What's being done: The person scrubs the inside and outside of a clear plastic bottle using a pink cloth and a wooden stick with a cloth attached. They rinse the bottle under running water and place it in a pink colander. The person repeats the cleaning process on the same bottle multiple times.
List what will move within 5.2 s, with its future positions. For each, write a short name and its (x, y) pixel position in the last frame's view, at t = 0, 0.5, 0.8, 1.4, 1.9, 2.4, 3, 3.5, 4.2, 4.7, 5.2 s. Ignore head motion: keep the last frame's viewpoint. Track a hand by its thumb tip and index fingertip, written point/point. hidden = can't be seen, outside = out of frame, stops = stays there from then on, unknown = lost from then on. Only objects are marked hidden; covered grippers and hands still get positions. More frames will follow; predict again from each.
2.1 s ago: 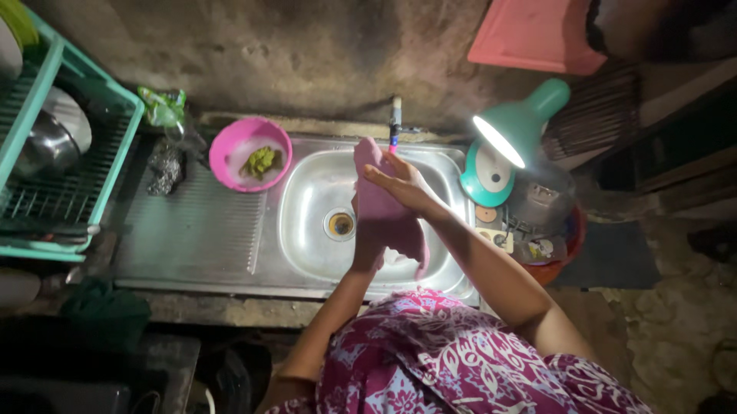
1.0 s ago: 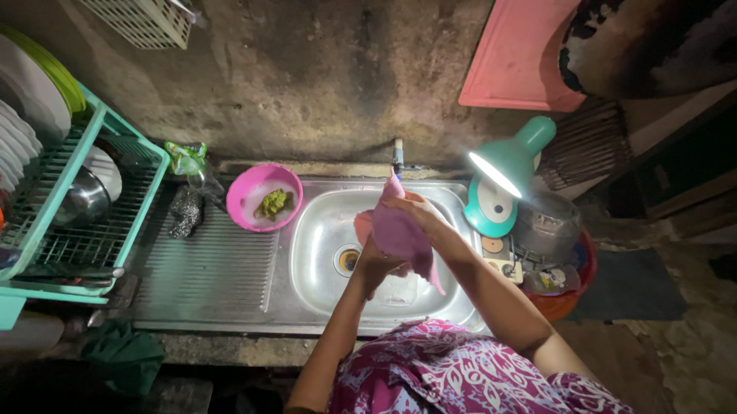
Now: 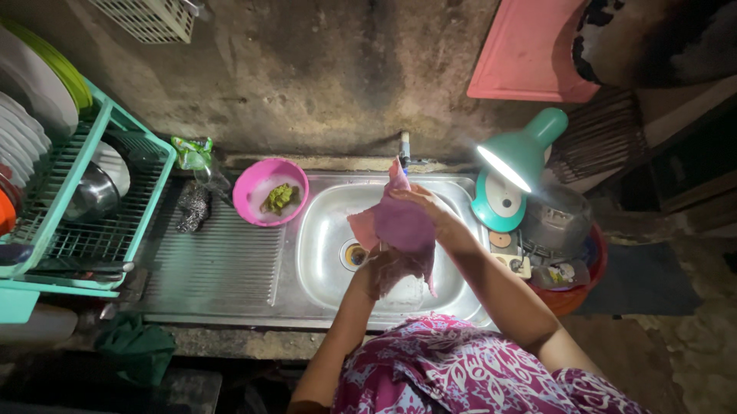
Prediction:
pink cloth: (401, 224) (403, 228) (395, 228) (380, 236) (392, 233) (418, 210) (376, 230) (398, 230) (397, 240) (374, 260) (377, 260)
clear plastic bottle: (398, 269) (392, 254) (383, 238) (368, 211) (398, 275) (389, 247) (372, 218) (397, 252) (369, 232) stops
left hand: (396, 252)/(407, 236) (415, 254)/(395, 223) (407, 251)/(389, 214) (365, 223)/(377, 212) (380, 229)/(379, 216) (369, 236)/(377, 228) (367, 239)/(380, 228) (385, 234)/(381, 225) (347, 218)/(373, 223) (365, 228)/(376, 230) (373, 232)/(380, 235)
right hand: (397, 193)/(391, 188) (393, 190)/(390, 191) (403, 188)/(387, 188) (371, 235)/(378, 192) (388, 186)/(377, 191) (437, 172)/(436, 167) (380, 264)/(372, 233) (400, 203)/(386, 206) (392, 270)/(397, 231) (392, 283)/(364, 269) (387, 275)/(377, 248)

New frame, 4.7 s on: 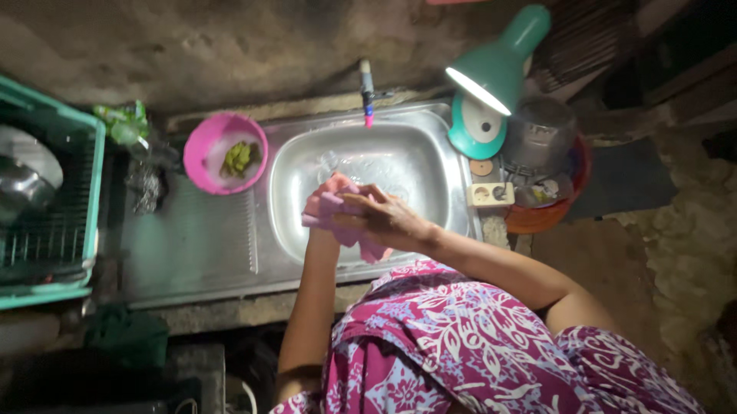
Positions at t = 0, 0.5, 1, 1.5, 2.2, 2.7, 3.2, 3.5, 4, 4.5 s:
pink cloth: (337, 212) (340, 211) (345, 201) (354, 156) (365, 160) (370, 159) (384, 151) (360, 175) (328, 179) (330, 204)
clear plastic bottle: (333, 175) (328, 177) (324, 179) (338, 164) (375, 210) (368, 202) (368, 196) (354, 192) (312, 157) (322, 167)
left hand: (324, 175)/(339, 175) (335, 179)/(344, 180) (329, 174)/(345, 174) (350, 179)/(330, 162) (344, 189)/(384, 183) (392, 214)/(353, 173) (371, 204)/(351, 169) (336, 179)/(342, 163) (305, 167)/(322, 163) (317, 174)/(340, 180)
right hand: (360, 232)/(326, 223) (354, 225)/(337, 198) (357, 207)/(350, 190) (350, 183)/(358, 140) (360, 149)/(331, 146) (365, 127)/(362, 135) (381, 113)/(359, 125) (356, 150)/(349, 128) (335, 225)/(327, 197) (353, 231)/(336, 225)

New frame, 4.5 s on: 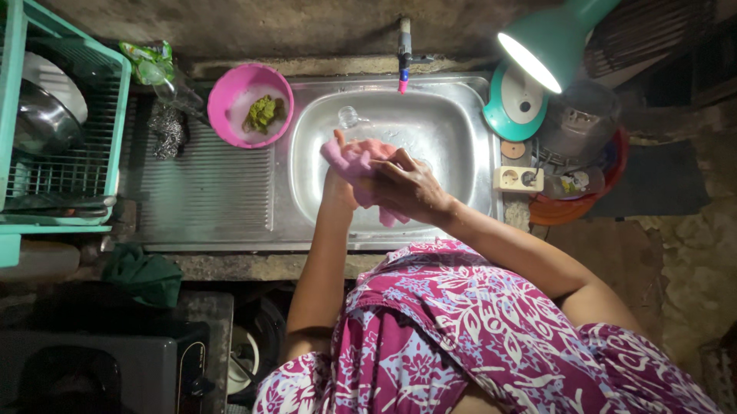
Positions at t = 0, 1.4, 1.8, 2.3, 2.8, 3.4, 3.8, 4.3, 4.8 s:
pink cloth: (359, 170) (385, 123) (391, 133) (426, 136) (386, 167) (401, 190) (397, 163) (398, 157) (388, 155)
clear plastic bottle: (355, 132) (403, 182) (389, 186) (370, 164) (380, 193) (373, 170) (371, 170) (363, 165) (356, 141)
left hand: (349, 138)/(371, 148) (385, 149)/(403, 147) (374, 158)/(393, 149) (349, 156)/(369, 148) (369, 148)/(384, 145) (350, 150)/(366, 157) (346, 150)/(367, 153) (339, 142)/(349, 160) (367, 142)/(344, 141)
right hand: (379, 201)/(363, 193) (392, 110)/(376, 104) (392, 111)/(385, 108) (435, 105)/(406, 114) (385, 182)/(377, 159) (396, 178)/(392, 161) (398, 196)/(385, 184) (405, 189)/(391, 170) (380, 165)/(381, 128)

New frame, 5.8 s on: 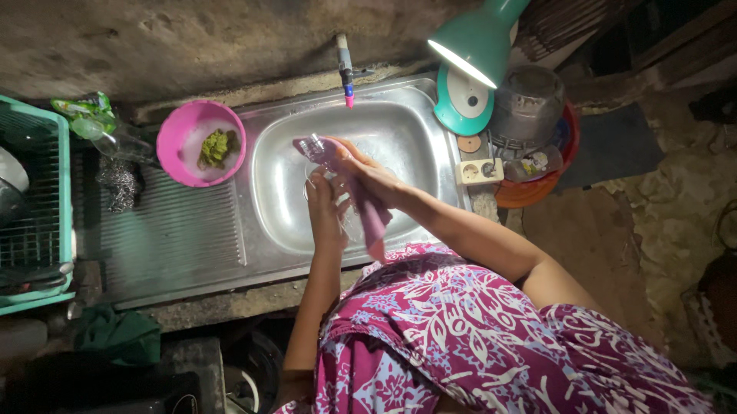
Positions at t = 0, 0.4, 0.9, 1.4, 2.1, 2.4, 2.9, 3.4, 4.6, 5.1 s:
pink cloth: (363, 195) (355, 196) (357, 200) (311, 196) (323, 201) (326, 203) (342, 202) (369, 194) (369, 187) (330, 176)
clear plastic bottle: (334, 184) (332, 175) (331, 173) (299, 164) (306, 167) (307, 165) (314, 171) (340, 171) (341, 166) (313, 170)
left hand: (315, 178)/(324, 167) (324, 175)/(319, 168) (335, 166)/(333, 164) (281, 157)/(311, 154) (287, 165)/(315, 161) (287, 161)/(319, 158) (285, 168)/(313, 169) (332, 165)/(342, 160) (327, 163)/(351, 156) (282, 160)/(328, 156)
right hand: (342, 155)/(328, 139) (336, 161)/(337, 137) (344, 151)/(331, 141) (337, 224)/(308, 195) (335, 214)/(310, 195) (332, 213)/(316, 188) (342, 198)/(327, 163) (335, 148)/(330, 127) (355, 128)/(343, 126) (346, 203)/(330, 177)

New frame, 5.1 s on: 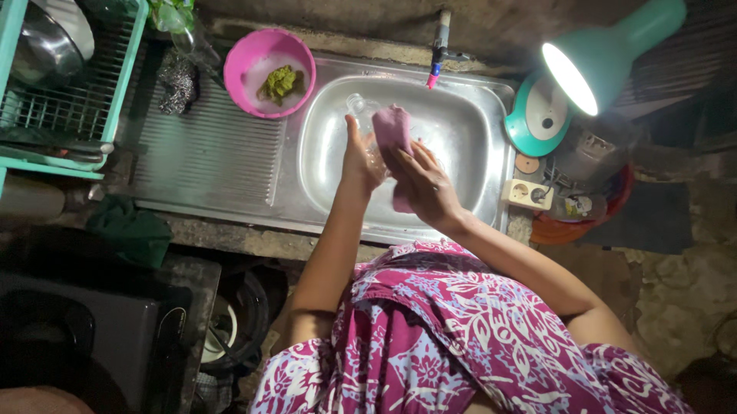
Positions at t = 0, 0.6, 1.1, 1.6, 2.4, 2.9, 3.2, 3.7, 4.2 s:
pink cloth: (394, 144) (404, 157) (385, 109) (438, 150) (435, 169) (436, 166) (436, 161) (380, 141) (397, 144)
clear plastic bottle: (368, 136) (368, 134) (367, 97) (418, 159) (411, 158) (408, 154) (410, 154) (366, 150) (367, 136)
left hand: (345, 116)/(386, 126) (337, 121)/(363, 138) (384, 124)/(378, 106) (406, 144)/(436, 145) (430, 174)/(427, 148) (425, 164)/(402, 132) (398, 137)/(413, 136) (346, 120)/(381, 116) (338, 117)/(369, 135)
right hand: (400, 176)/(395, 145) (405, 184)/(388, 165) (389, 158)/(384, 123) (421, 102)/(399, 101) (422, 104)/(403, 103) (424, 94)/(409, 96) (433, 99)/(413, 109) (386, 190)/(378, 147) (403, 178)/(379, 151)

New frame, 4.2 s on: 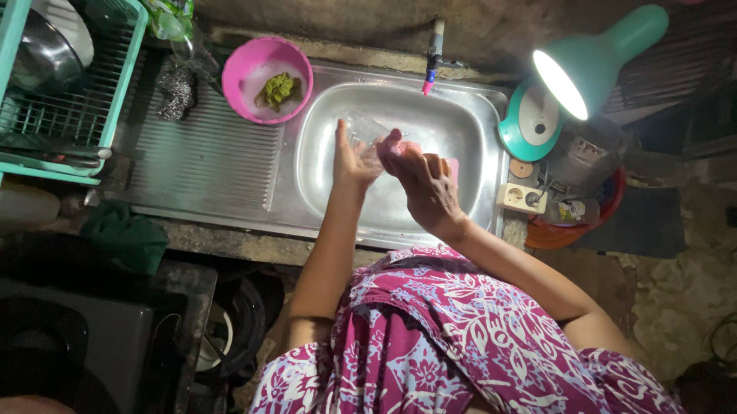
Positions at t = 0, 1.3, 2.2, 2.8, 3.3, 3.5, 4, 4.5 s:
pink cloth: (397, 151) (436, 157) (430, 173) (380, 151) (400, 159) (394, 173) (380, 139) (412, 171)
clear plastic bottle: (368, 143) (415, 179) (407, 162) (360, 145) (370, 139) (368, 143) (367, 117) (384, 145)
left hand: (340, 124)/(371, 141) (392, 148)/(422, 153) (403, 154)/(416, 152) (336, 125)/(386, 131) (338, 122)/(377, 142) (336, 122)/(374, 142) (371, 133)/(373, 113) (382, 145)/(392, 139)
right hand: (403, 184)/(380, 158) (416, 117)/(398, 120) (434, 105)/(412, 117) (374, 201)/(374, 158) (409, 185)/(383, 169) (403, 197)/(383, 169) (389, 185)/(376, 163) (399, 132)/(397, 97)

